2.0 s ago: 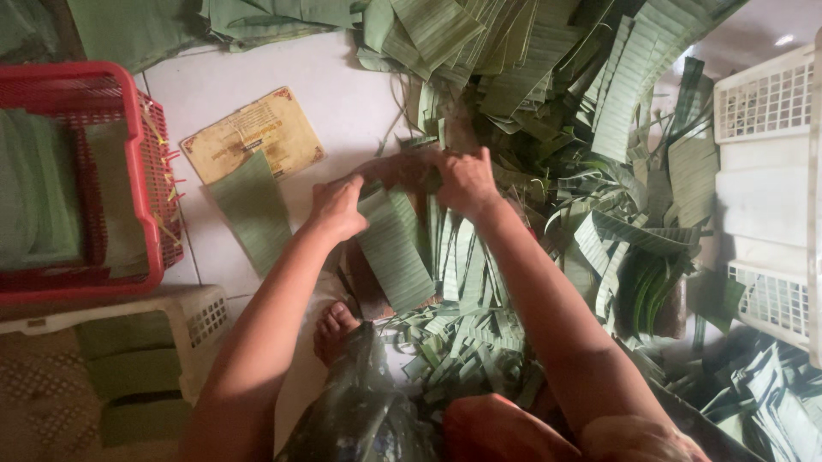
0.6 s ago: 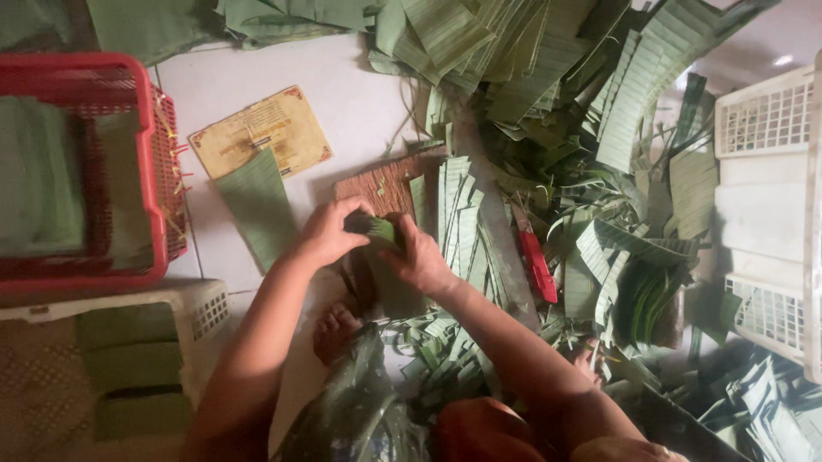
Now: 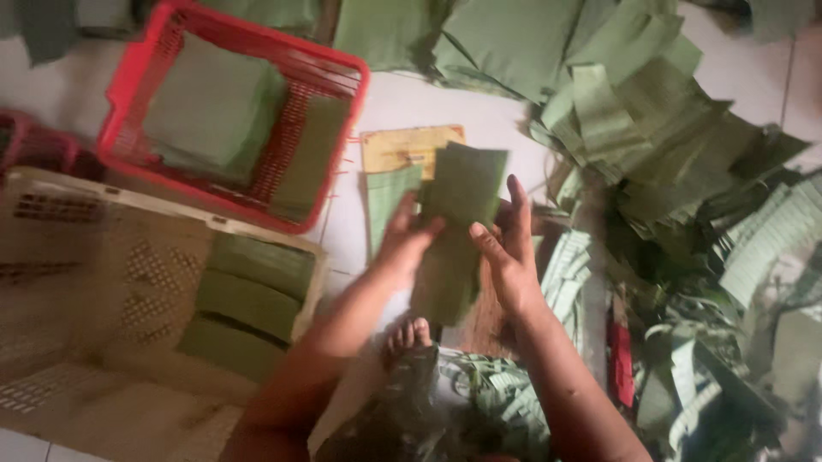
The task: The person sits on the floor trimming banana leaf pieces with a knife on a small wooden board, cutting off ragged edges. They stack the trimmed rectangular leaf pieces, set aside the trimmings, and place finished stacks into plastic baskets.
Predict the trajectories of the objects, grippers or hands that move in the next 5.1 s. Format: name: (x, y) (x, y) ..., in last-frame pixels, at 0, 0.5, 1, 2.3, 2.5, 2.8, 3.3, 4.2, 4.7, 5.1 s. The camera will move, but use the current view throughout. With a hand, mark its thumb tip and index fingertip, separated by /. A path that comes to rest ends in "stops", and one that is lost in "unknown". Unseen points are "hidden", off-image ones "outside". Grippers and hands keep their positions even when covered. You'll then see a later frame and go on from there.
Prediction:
stack of trimmed rectangular banana leaves: (456, 231) (298, 157) (307, 156) stops
bunch of narrow leaf offcuts: (565, 276) (565, 276) (565, 276) (558, 310) (556, 305) (596, 297) (759, 339) (721, 401) (698, 389) (685, 388)
left hand: (438, 225)/(426, 196) (295, 139)/(280, 123) (307, 126)/(297, 120) (539, 294)/(529, 252) (547, 299)/(533, 246) (586, 311)/(583, 281) (805, 253)/(797, 329) (682, 351)/(711, 333) (695, 362)/(685, 303) (660, 350)/(681, 339)
right hand: (477, 232)/(513, 182) (438, 272)/(453, 227) (435, 291)/(444, 250) (546, 267)/(574, 225) (551, 261)/(558, 248) (601, 302)/(630, 251) outside outside outside (775, 455)/(805, 412)

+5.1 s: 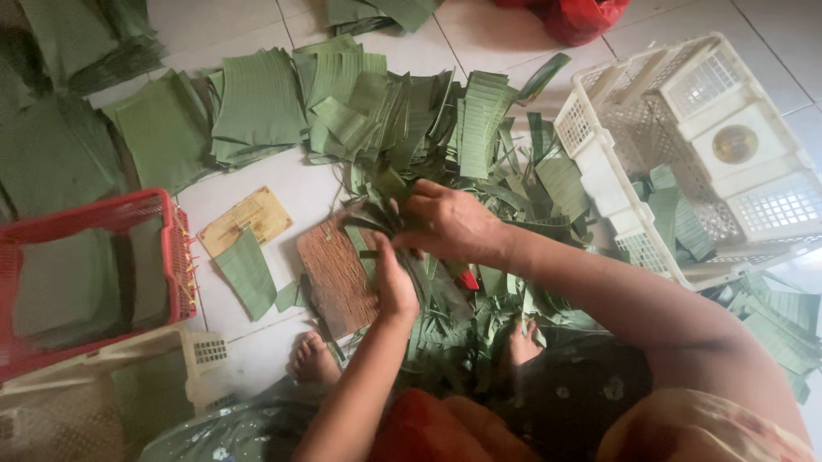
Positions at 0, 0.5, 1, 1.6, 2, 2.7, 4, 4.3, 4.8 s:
bunch of narrow leaf offcuts: (405, 244) (412, 265) (422, 252) (417, 243) stops
few wider leaf offcuts: hidden (430, 222) (572, 141) hidden hidden hidden hidden hidden hidden
thick bundle of untrimmed leaf strips: (480, 122) (480, 122) (480, 122) (480, 122) (480, 122) (481, 121) (361, 215) (342, 254) (332, 265)
left hand: (378, 233)/(402, 220) (380, 236)/(399, 223) (394, 248)/(423, 257) (580, 258)/(545, 252) (416, 243)/(407, 226) (306, 251)/(317, 253) (315, 301)/(320, 293) (338, 303)/(346, 299) (307, 266)/(331, 259)
right hand: (406, 241)/(402, 211) (432, 211)/(430, 204) (608, 125)/(591, 114) (622, 165)/(642, 141) (521, 134)/(529, 121) (462, 120)/(474, 123) (372, 220)/(382, 199) (368, 252)/(363, 225) (319, 277)/(335, 235)

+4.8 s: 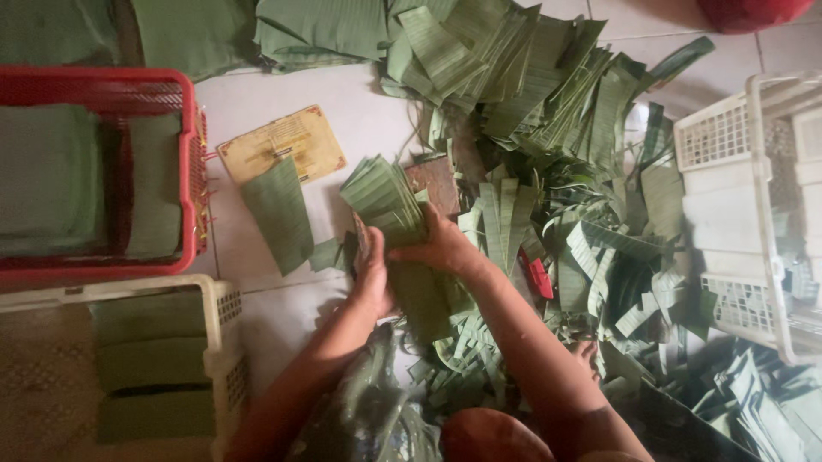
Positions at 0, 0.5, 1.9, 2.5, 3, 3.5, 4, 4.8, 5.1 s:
thick bundle of untrimmed leaf strips: (401, 237) (337, 259) (341, 269) (342, 269) (343, 269) (378, 287) (388, 273) (382, 281) (391, 278)
pale pointed banana leaf piece: hidden hidden hidden hidden hidden hidden hidden (411, 223) (443, 268)
left hand: (370, 232)/(391, 224) (317, 221)/(361, 205) (311, 234)/(345, 229) (315, 236)/(349, 229) (320, 241)/(354, 227) (366, 292)/(366, 274) (380, 343)/(363, 300) (379, 267)/(382, 301) (376, 265)/(384, 271)
right hand: (394, 256)/(414, 201) (373, 281)/(379, 230) (371, 256)/(386, 222) (379, 253)/(378, 229) (378, 262)/(376, 246) (367, 202)/(360, 191) (288, 279)/(287, 276) (453, 225)/(448, 220) (451, 245)/(450, 236)

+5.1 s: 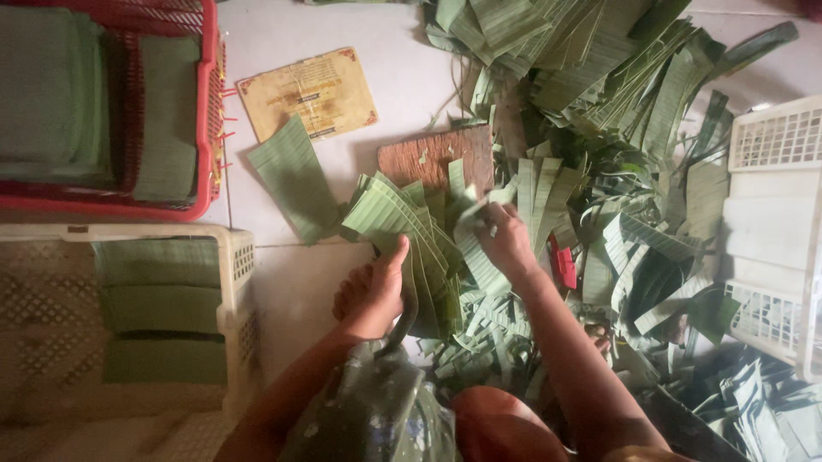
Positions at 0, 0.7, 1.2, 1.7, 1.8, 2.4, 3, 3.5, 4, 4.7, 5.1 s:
thick bundle of untrimmed leaf strips: (414, 250) (422, 265) (414, 250) (410, 245) (409, 245) (413, 248) (407, 243) (423, 245) (412, 253) (427, 273) (413, 244)
single ribbed banana leaf strip: hidden (386, 194) (377, 101) stops
curved pale banana leaf piece: hidden hidden hidden hidden hidden (376, 199) (418, 111) stops
pale pointed banana leaf piece: (480, 250) (473, 234) (467, 221) stops
left hand: (401, 236)/(405, 241) (391, 290)/(400, 243) (403, 275)/(397, 245) (401, 240)/(382, 283) (406, 248)/(389, 256) (393, 280)/(400, 238) (392, 278)/(402, 237) (395, 283)/(364, 268) (409, 265)/(391, 262) (405, 280)/(395, 250) (396, 269)/(376, 279)
right hand: (481, 223)/(482, 214) (421, 173)/(423, 172) (385, 182)/(388, 176) (390, 166)/(390, 166) (392, 166)/(393, 165) (393, 176)/(390, 173) (409, 98)/(413, 85) (368, 243)/(358, 216) (407, 149)/(413, 132) (396, 173)/(395, 153) (437, 241)/(435, 212)

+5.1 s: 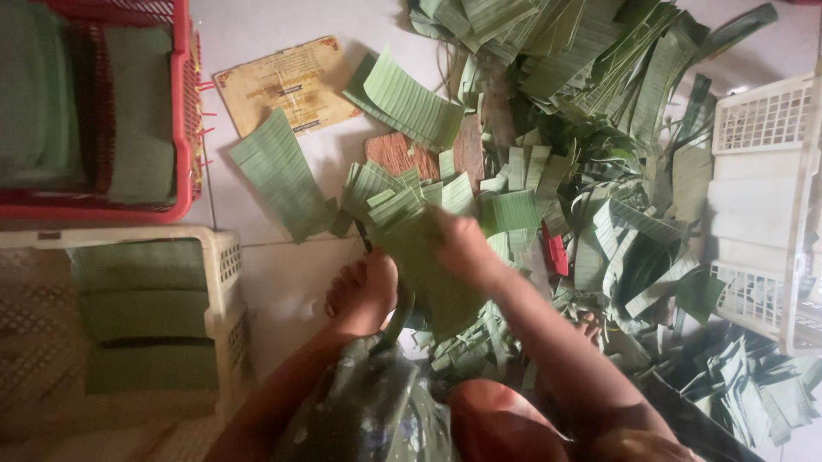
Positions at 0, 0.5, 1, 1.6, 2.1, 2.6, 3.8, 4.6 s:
thick bundle of untrimmed leaf strips: (405, 237) (401, 241) (403, 243) (418, 237) (422, 247) (423, 267) (418, 249) (425, 258)
single tapered banana leaf piece: (280, 173) (280, 173) (280, 173) (280, 173) (280, 173) (280, 173) (280, 173) (346, 69)
small stack of leaf strips: hidden (392, 248) (380, 244) (291, 188) (264, 219) (278, 223) stops
left hand: (388, 263)/(368, 274) (371, 241)/(373, 276) (370, 237)/(378, 241) (405, 250)/(393, 235) (409, 284)/(399, 238) (400, 238)/(398, 234) (388, 265)/(394, 234) (405, 240)/(391, 229)
right hand: (430, 234)/(427, 205) (403, 274)/(415, 234) (398, 288)/(408, 230) (298, 201)/(302, 158) (272, 236)/(279, 185) (352, 182)/(347, 173) (400, 70)/(416, 52) (381, 35)/(366, 42)

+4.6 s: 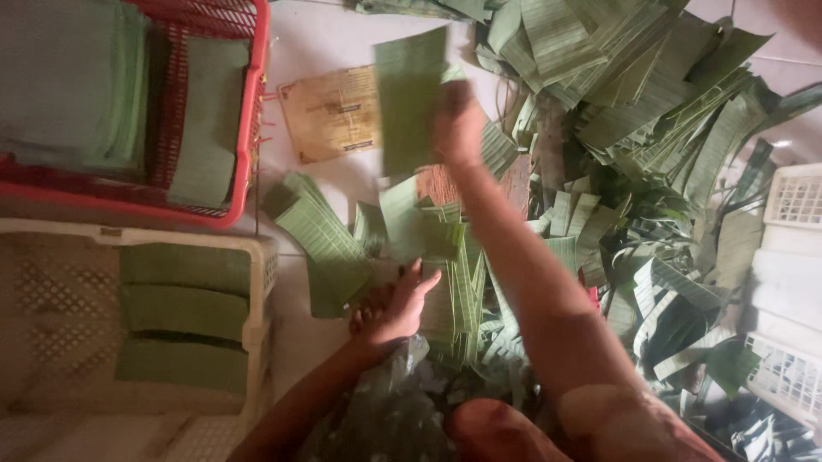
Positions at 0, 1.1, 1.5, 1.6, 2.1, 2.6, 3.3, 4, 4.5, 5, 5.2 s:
thick bundle of untrimmed leaf strips: (456, 289) (455, 301) (456, 295) (458, 295) (457, 313) (447, 281) (441, 273) (440, 269) (441, 283) (410, 285) (412, 284)
single tapered banana leaf piece: (411, 100) (477, 102) stops
pale pointed banana leaf piece: (504, 254) (504, 254) (504, 254) (504, 254) (504, 254) (504, 254) (504, 254) (504, 254) (507, 249) (505, 252) (529, 243)
left hand: (439, 269)/(424, 253) (441, 269)/(428, 248) (442, 266)/(428, 246) (443, 264)/(430, 246) (437, 271)/(423, 243) (403, 255)/(420, 269) (424, 261)/(427, 248) (411, 250)/(412, 249) (417, 250)/(444, 259) (414, 258)/(459, 244) (416, 264)/(456, 242)
right hand: (452, 72)/(435, 76) (368, 178)/(397, 127) (383, 144)/(383, 121) (387, 180)/(382, 159) (418, 228)/(418, 195) (470, 286)/(474, 271) (557, 264)/(563, 248) (518, 286)/(513, 276) (500, 275)/(524, 254) (514, 276)/(530, 262) (517, 271)/(524, 261)

